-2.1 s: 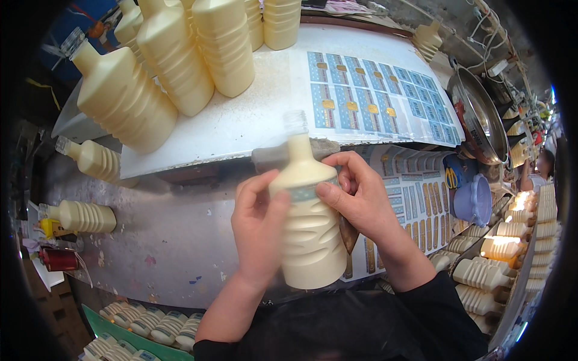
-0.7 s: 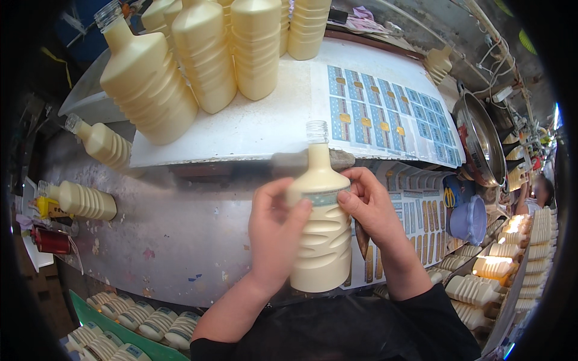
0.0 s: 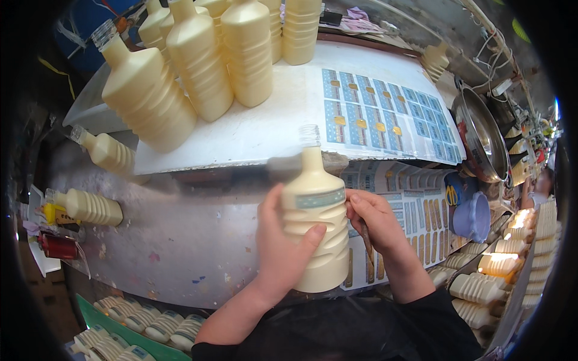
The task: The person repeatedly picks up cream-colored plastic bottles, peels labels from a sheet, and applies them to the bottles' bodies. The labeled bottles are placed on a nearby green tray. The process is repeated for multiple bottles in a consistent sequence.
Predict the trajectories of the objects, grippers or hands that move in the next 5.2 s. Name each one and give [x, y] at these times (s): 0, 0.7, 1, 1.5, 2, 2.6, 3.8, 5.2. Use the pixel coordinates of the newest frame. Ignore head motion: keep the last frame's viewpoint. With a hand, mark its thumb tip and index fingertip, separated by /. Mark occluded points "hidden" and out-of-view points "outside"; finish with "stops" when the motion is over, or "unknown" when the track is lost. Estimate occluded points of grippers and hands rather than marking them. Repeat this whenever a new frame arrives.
flat brown scraper: [367, 239] [356, 254] [353, 244] [350, 244] [357, 257] [346, 244] [358, 257] [356, 235]
left hand: [320, 226]/[278, 189] [296, 225]/[265, 182] [283, 203]/[271, 181] [287, 199]/[278, 184] [284, 200]/[272, 182] [280, 198]/[272, 181] [304, 235]/[271, 188] [289, 193]/[286, 182]
right hand: [350, 198]/[332, 199] [343, 205]/[335, 187] [330, 194]/[331, 184] [326, 195]/[331, 185] [349, 207]/[339, 186] [328, 195]/[331, 184] [351, 208]/[343, 186] [334, 190]/[334, 180]

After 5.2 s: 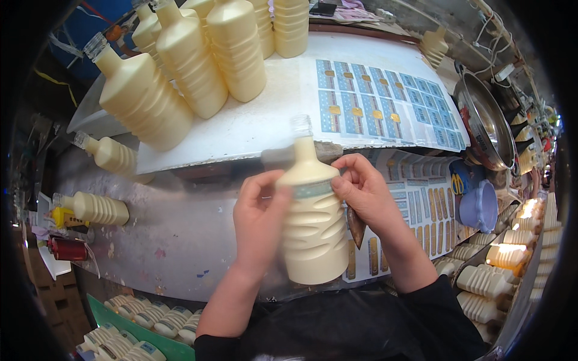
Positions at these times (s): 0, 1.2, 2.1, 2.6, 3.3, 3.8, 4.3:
left hand: [285, 186]/[282, 175] [270, 193]/[276, 175] [278, 197]/[273, 174] [276, 190]/[271, 176] [271, 186]/[271, 173] unknown

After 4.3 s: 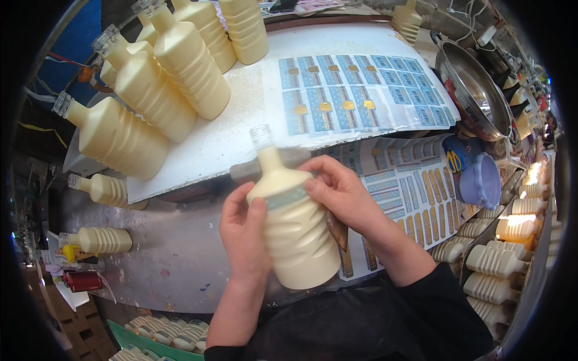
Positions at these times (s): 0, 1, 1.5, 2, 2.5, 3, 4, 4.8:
flat brown scraper: [338, 229] [311, 151] [316, 147] [271, 163] [276, 164] [311, 154] [331, 218] [323, 224]
left hand: [259, 200]/[253, 185] [261, 198]/[253, 181] [298, 231]/[261, 188] [316, 224]/[257, 190] [312, 222]/[258, 188] [263, 193]/[261, 183] [285, 196]/[254, 179] [267, 190]/[256, 179]
right hand: [303, 183]/[300, 174] [317, 147]/[321, 123] [324, 148]/[327, 116] [285, 172]/[273, 134] [287, 170]/[277, 133] [322, 158]/[318, 125] [298, 180]/[303, 176] [291, 189]/[304, 174]

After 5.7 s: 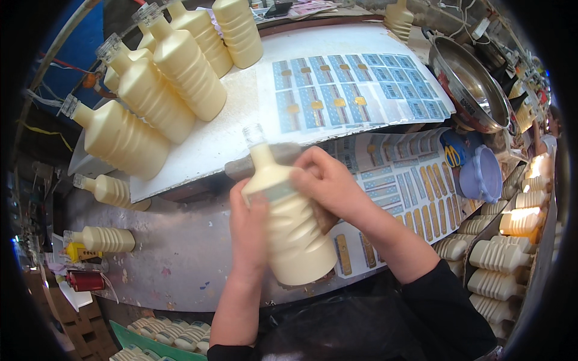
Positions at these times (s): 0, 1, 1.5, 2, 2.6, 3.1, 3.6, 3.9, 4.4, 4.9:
flat brown scraper: [325, 217] [326, 222] [326, 223] [326, 229] [324, 231] [322, 239] [321, 228] [318, 230] [318, 228] [314, 228]
left hand: [247, 190]/[256, 179] [264, 196]/[257, 181] [278, 193]/[281, 175] [276, 191]/[281, 172] [266, 190]/[267, 173] [269, 191]/[271, 176] [272, 190]/[272, 176] unknown
right hand: [289, 175]/[295, 172] [307, 183]/[302, 175] [306, 182]/[302, 177] [304, 184]/[301, 179] [308, 191]/[301, 178] [297, 194]/[297, 180] [299, 184]/[301, 176] [298, 184]/[301, 172] [300, 182]/[306, 162] [293, 182]/[300, 171]

